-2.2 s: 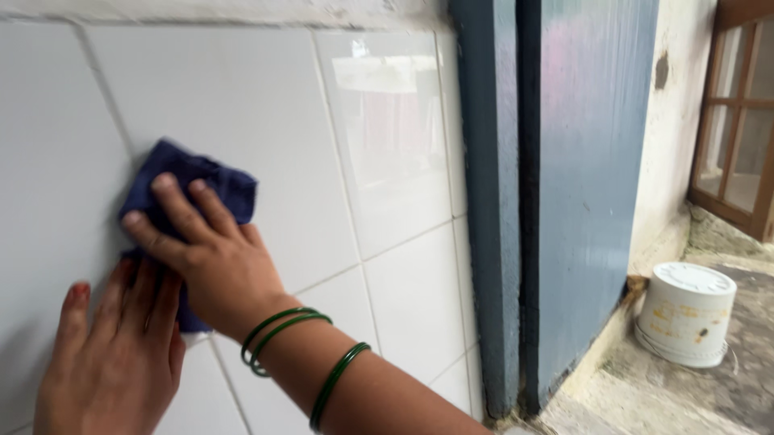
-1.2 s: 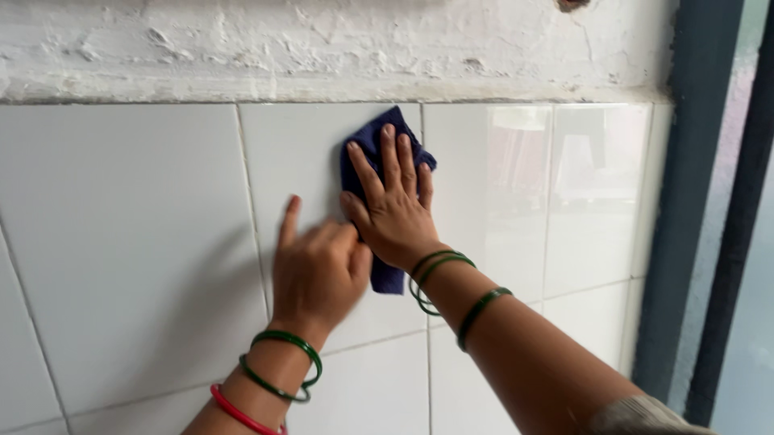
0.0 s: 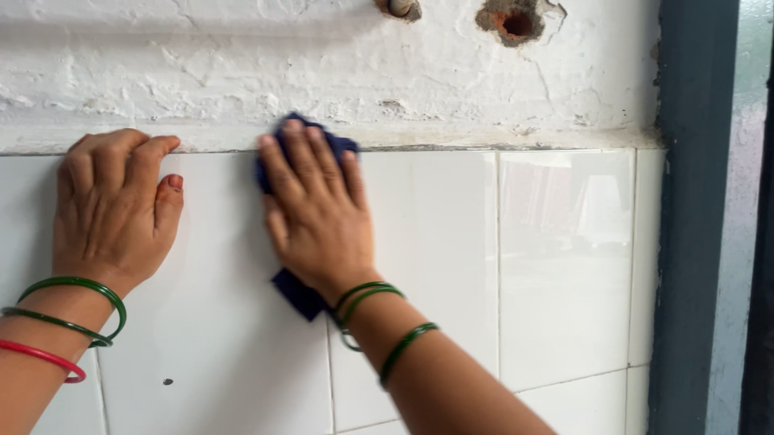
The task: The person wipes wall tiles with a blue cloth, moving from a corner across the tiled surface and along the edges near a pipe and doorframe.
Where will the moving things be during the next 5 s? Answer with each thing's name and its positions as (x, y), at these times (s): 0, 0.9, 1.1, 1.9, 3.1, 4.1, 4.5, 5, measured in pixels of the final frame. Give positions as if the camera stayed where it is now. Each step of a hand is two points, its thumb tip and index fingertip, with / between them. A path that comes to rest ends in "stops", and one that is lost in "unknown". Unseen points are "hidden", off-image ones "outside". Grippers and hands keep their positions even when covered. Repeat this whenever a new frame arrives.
blue cloth: (305, 187) (263, 217) (349, 212) (316, 248) (232, 307) (268, 375) (248, 295) (345, 298)
left hand: (166, 177)/(162, 141) (194, 195)/(189, 177) (192, 200)/(185, 168) (184, 207)/(179, 165) (178, 233)/(170, 177) (171, 240)/(167, 182) (172, 241)/(164, 180) (159, 237)/(151, 178)
right hand: (274, 203)/(264, 135) (252, 226)/(242, 167) (323, 213)/(327, 156) (308, 228)/(341, 187) (221, 332)/(208, 279) (254, 420)/(238, 363) (229, 319)/(230, 259) (327, 299)/(341, 246)

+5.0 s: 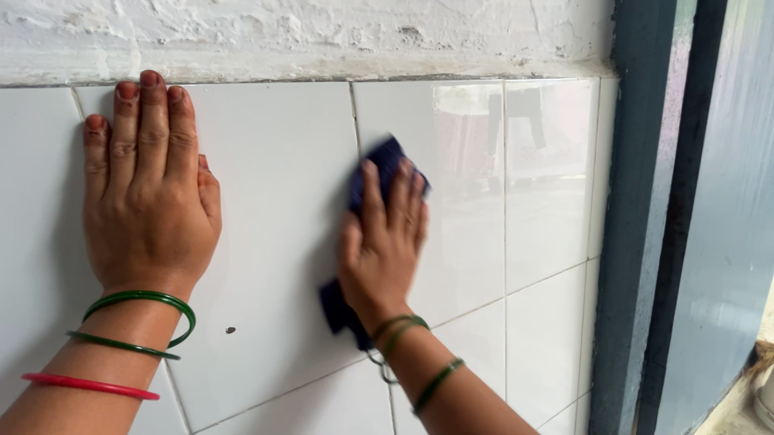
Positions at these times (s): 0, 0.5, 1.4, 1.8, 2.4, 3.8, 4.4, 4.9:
blue cloth: (377, 217) (346, 283) (335, 202) (214, 264) (313, 221) (247, 279) (86, 278) (149, 220)
left hand: (195, 155)/(176, 84) (193, 162)/(174, 91) (188, 257)/(162, 193) (177, 299)/(161, 239) (260, 251)/(261, 193) (214, 323)/(220, 297) (98, 332)/(29, 270) (160, 271)/(117, 203)
right hand: (357, 221)/(372, 167) (331, 307)/(317, 255) (311, 208)/(322, 145) (215, 296)/(178, 243) (270, 244)/(288, 191) (261, 301)/(235, 283) (114, 306)/(64, 250) (181, 249)/(143, 199)

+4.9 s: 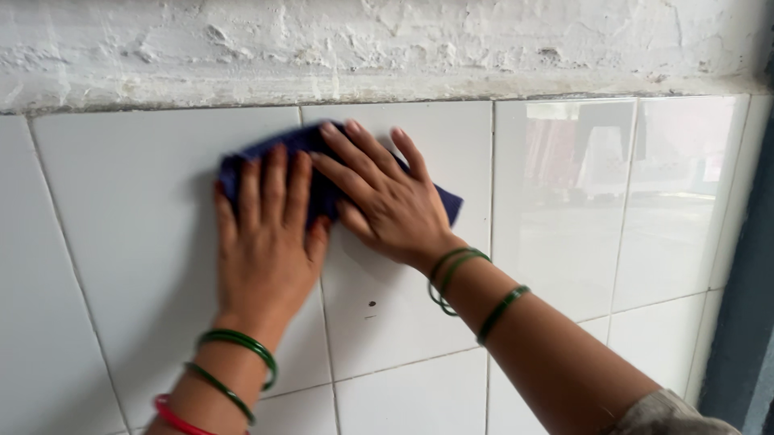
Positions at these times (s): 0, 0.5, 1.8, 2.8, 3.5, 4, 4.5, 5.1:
blue cloth: (321, 175) (283, 329) (274, 303) outside (349, 403) (379, 307) (416, 415) (450, 329)
left hand: (324, 221)/(299, 158) (288, 362)/(251, 323) (238, 346)/(233, 298) outside outside/(336, 402) (378, 351)/(368, 304) outside/(404, 412) (452, 366)/(444, 319)
right hand: (342, 203)/(317, 156) (296, 360)/(266, 318) (313, 314)/(274, 298) outside outside/(360, 403) (380, 356)/(389, 304) outside/(425, 413) (449, 367)/(458, 319)

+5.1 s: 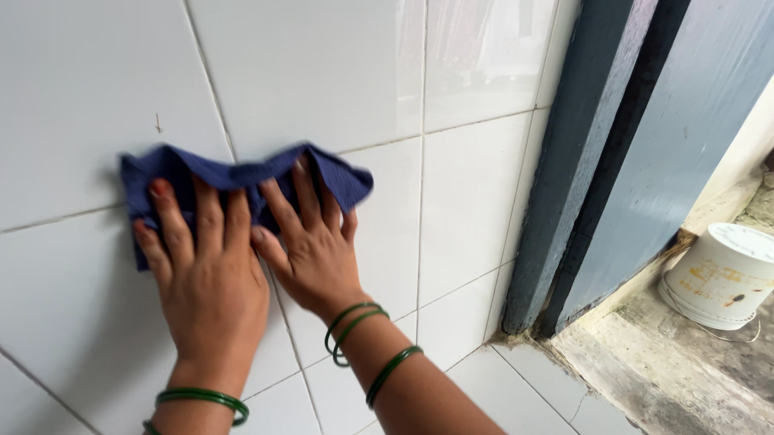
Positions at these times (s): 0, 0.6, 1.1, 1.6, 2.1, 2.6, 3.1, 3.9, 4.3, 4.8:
blue cloth: (246, 191) (279, 293) (59, 366) (162, 368) (326, 302) (328, 332) (175, 415) (240, 404) (373, 348) (393, 355)
left hand: (249, 234)/(230, 178) (275, 326)/(288, 276) (64, 424)/(22, 377) (227, 379)/(144, 392) (323, 353)/(311, 311) (307, 369)/(342, 330) outside/(160, 413) (285, 416)/(259, 402) (397, 394)/(354, 373) (366, 393)/(377, 354)
right hand: (251, 235)/(265, 178) (269, 321)/(316, 287) (49, 429)/(80, 354) (191, 404)/(135, 403) (357, 331)/(333, 303) (294, 392)/(344, 341) outside/(205, 405) (288, 430)/(254, 420) (396, 383)/(365, 352) (359, 396)/(395, 351)

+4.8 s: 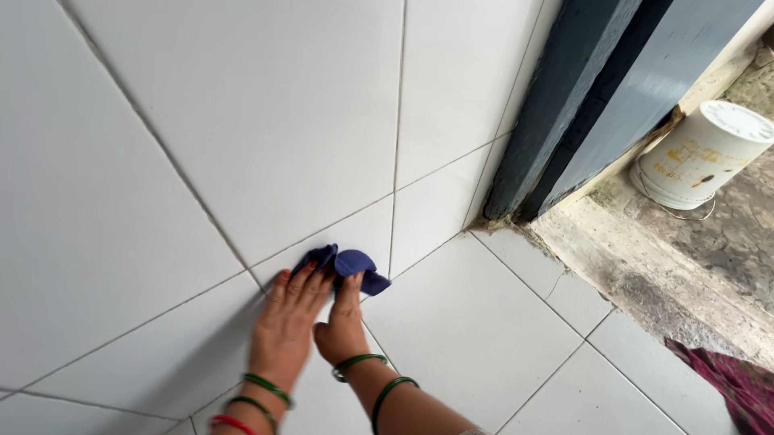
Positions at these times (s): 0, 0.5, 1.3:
blue cloth: (342, 268) (226, 346) (185, 385)
left hand: (310, 311)/(323, 269) (168, 399)/(214, 351) outside/(175, 397)
right hand: (309, 311)/(346, 263) (195, 417)/(242, 338) (173, 425)/(183, 395)

